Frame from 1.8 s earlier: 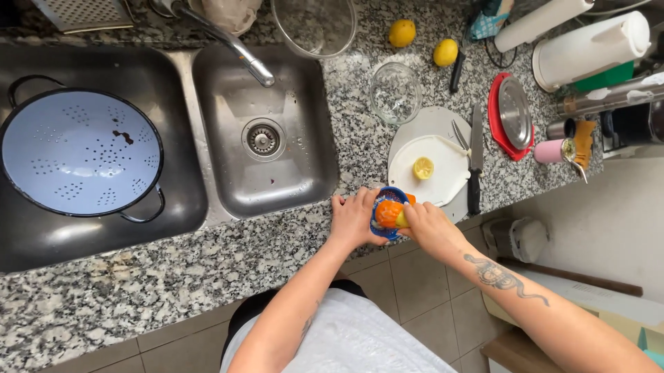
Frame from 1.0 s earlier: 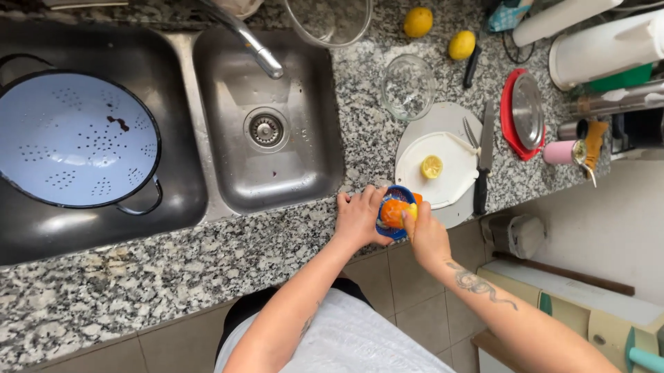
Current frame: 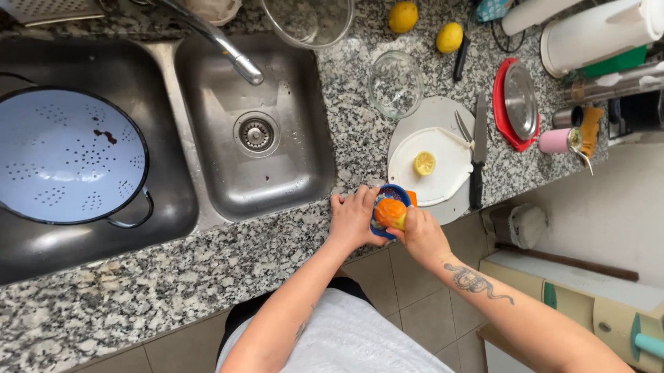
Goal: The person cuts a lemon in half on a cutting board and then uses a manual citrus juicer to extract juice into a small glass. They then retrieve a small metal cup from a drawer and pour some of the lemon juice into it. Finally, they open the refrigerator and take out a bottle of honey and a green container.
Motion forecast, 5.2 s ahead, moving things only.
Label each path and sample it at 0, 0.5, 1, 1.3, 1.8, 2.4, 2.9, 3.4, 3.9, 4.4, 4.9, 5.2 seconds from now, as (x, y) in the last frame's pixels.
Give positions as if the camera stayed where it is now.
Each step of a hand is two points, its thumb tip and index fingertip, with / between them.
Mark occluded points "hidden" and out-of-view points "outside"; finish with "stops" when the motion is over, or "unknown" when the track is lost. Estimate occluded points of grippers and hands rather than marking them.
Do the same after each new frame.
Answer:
lemon half: (400, 221) (398, 211) (392, 211) (398, 212) (394, 213) (399, 214) (393, 208) (402, 215) (403, 210) (396, 211) (404, 212) (403, 215)
right hand: (391, 230)/(409, 209) (398, 193)/(408, 207) (385, 219)/(409, 212) (400, 198)/(409, 209) (383, 220)/(411, 212) (400, 231)/(405, 203) (385, 221)/(401, 204) (390, 229)/(409, 216) (391, 212)/(414, 206) (402, 215)/(395, 211) (398, 200)/(410, 208) (390, 230)/(399, 203)

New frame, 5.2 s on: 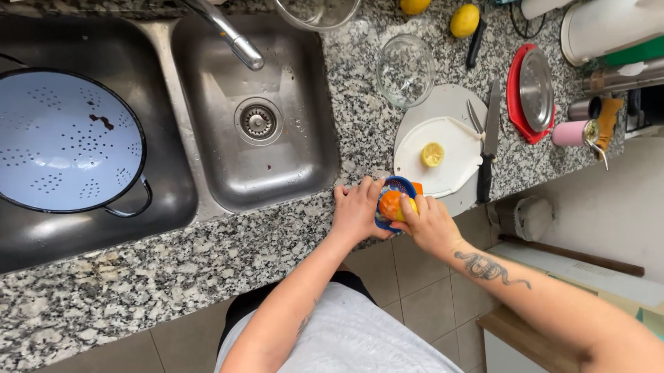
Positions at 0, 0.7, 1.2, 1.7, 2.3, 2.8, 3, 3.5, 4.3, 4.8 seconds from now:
lemon half: (408, 208) (402, 201) (405, 209) (399, 204) (399, 210) (404, 204) (406, 203) (397, 202) (461, 196) (460, 165)
left hand: (386, 234)/(382, 181) (388, 233)/(382, 182) (385, 235)/(381, 183) (387, 233)/(381, 182) (386, 236)/(381, 182) (387, 233)/(382, 182) (387, 234)/(382, 182) (386, 234)/(381, 181) (395, 239)/(385, 181) (401, 233)/(406, 172)
right hand: (394, 223)/(404, 196) (389, 202)/(412, 203) (395, 223)/(394, 188) (391, 188)/(408, 201) (393, 224)/(402, 187) (401, 193)/(406, 194) (403, 202)/(408, 189) (387, 208)/(407, 196) (465, 194)/(462, 180) (467, 170)/(470, 165)

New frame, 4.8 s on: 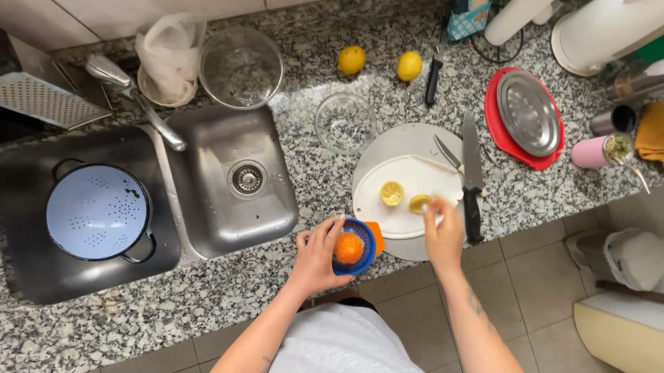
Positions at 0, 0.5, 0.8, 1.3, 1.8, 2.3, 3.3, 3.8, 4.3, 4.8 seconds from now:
blue and orange citrus juicer: (351, 247) (356, 238) (376, 187) (379, 130) (368, 127) (361, 170) (380, 116) (352, 184) (330, 236) (349, 227)
lemon half: (419, 204) (424, 181) stops
left hand: (351, 277)/(343, 216) (350, 268)/(361, 190) (339, 236)/(322, 168) (265, 268)/(264, 245) (251, 267)/(252, 247) (252, 276)/(258, 258) (242, 275)/(246, 256) (247, 279)/(251, 262) (278, 291)/(286, 278) (517, 341)/(526, 332)
right hand: (426, 209)/(433, 203) (393, 221)/(392, 213) (422, 187)/(424, 187) (440, 131)/(444, 131) (436, 124)/(442, 124) (420, 172)/(425, 171) (440, 102)/(445, 101) unknown

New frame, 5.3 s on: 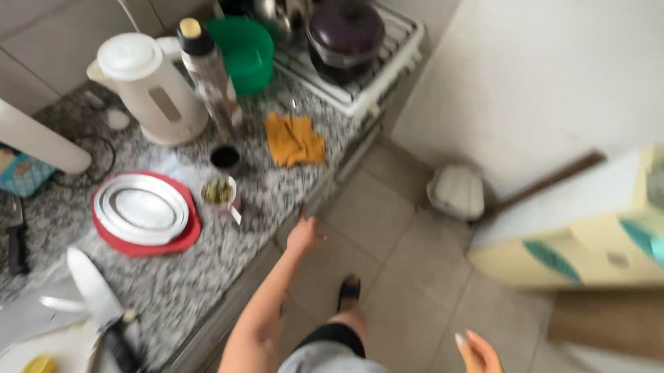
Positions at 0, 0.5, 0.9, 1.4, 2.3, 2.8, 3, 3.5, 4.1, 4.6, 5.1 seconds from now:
white cutlery drawer: (324, 197) (339, 213) (354, 214) (354, 214) hidden hidden hidden hidden hidden hidden hidden
small metal tea strainer: hidden (344, 223) (360, 211) (380, 197) (307, 165) (344, 159) (346, 160) (340, 171) outside outside outside
dark purple pot lid: (345, 27) (345, 27) (345, 27) (345, 27) outside (359, 1) (359, 6) outside hidden hidden hidden
left hand: (322, 245)/(316, 231) (381, 265)/(371, 267) (386, 221)/(386, 212) (391, 195)/(381, 189) (313, 149)/(301, 147) (354, 137)/(339, 140) (357, 137)/(342, 142) (356, 155)/(334, 157) outside outside outside
right hand: (457, 342)/(466, 337) (452, 210)/(450, 204) (455, 192)/(450, 186) (476, 136)/(475, 121) outside (356, 2)/outside (355, 8)/outside (363, 92)/(351, 63) outside outside outside

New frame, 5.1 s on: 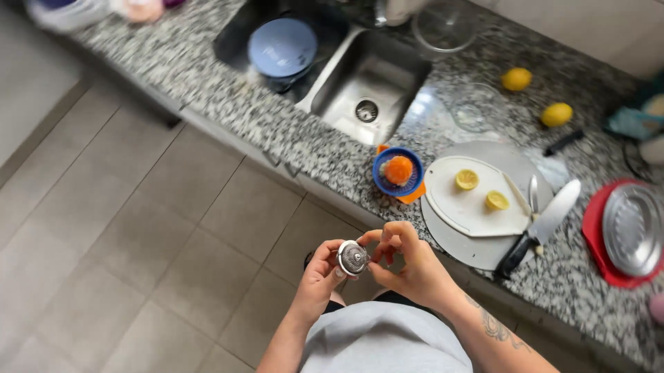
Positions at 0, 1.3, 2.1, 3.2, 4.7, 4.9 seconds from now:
blue and orange citrus juicer: (398, 172) (404, 167) (537, 119) (548, 51) (531, 12) (529, 5)
small metal tea strainer: (353, 258) (395, 109) (482, 84) (487, 83) (481, 86) (481, 86)
left hand: (344, 268)/(351, 248) (398, 109)/(400, 110) (481, 81)/(480, 80) (488, 79)/(486, 82) (484, 83)/(484, 86) (484, 83)/(483, 86)
right hand: (375, 267)/(389, 245) (427, 188)/(445, 195) (569, 153)/(595, 166) (588, 73)/(631, 72) (569, 43)/(604, 23) (567, 37)/(601, 17)

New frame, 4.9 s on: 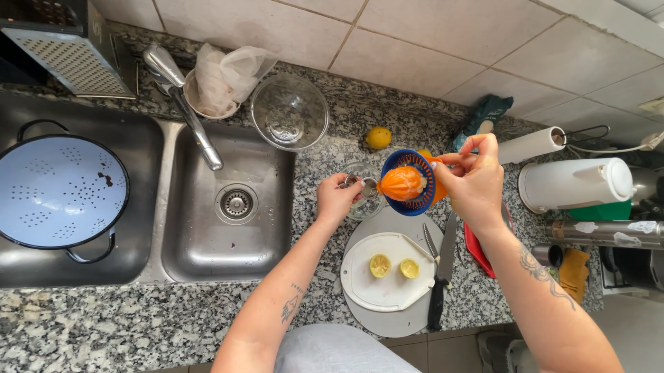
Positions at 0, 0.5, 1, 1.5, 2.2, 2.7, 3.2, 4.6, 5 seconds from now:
blue and orange citrus juicer: (408, 182) (411, 182) (415, 247) (334, 265) stops
right hand: (437, 167)/(463, 153) (441, 165)/(467, 151) (442, 246)/(468, 247) (352, 270)/(372, 264) (369, 211)/(374, 182) (373, 210)/(375, 181) (374, 213)/(376, 183) (375, 216)/(382, 187) (377, 217)/(385, 188)

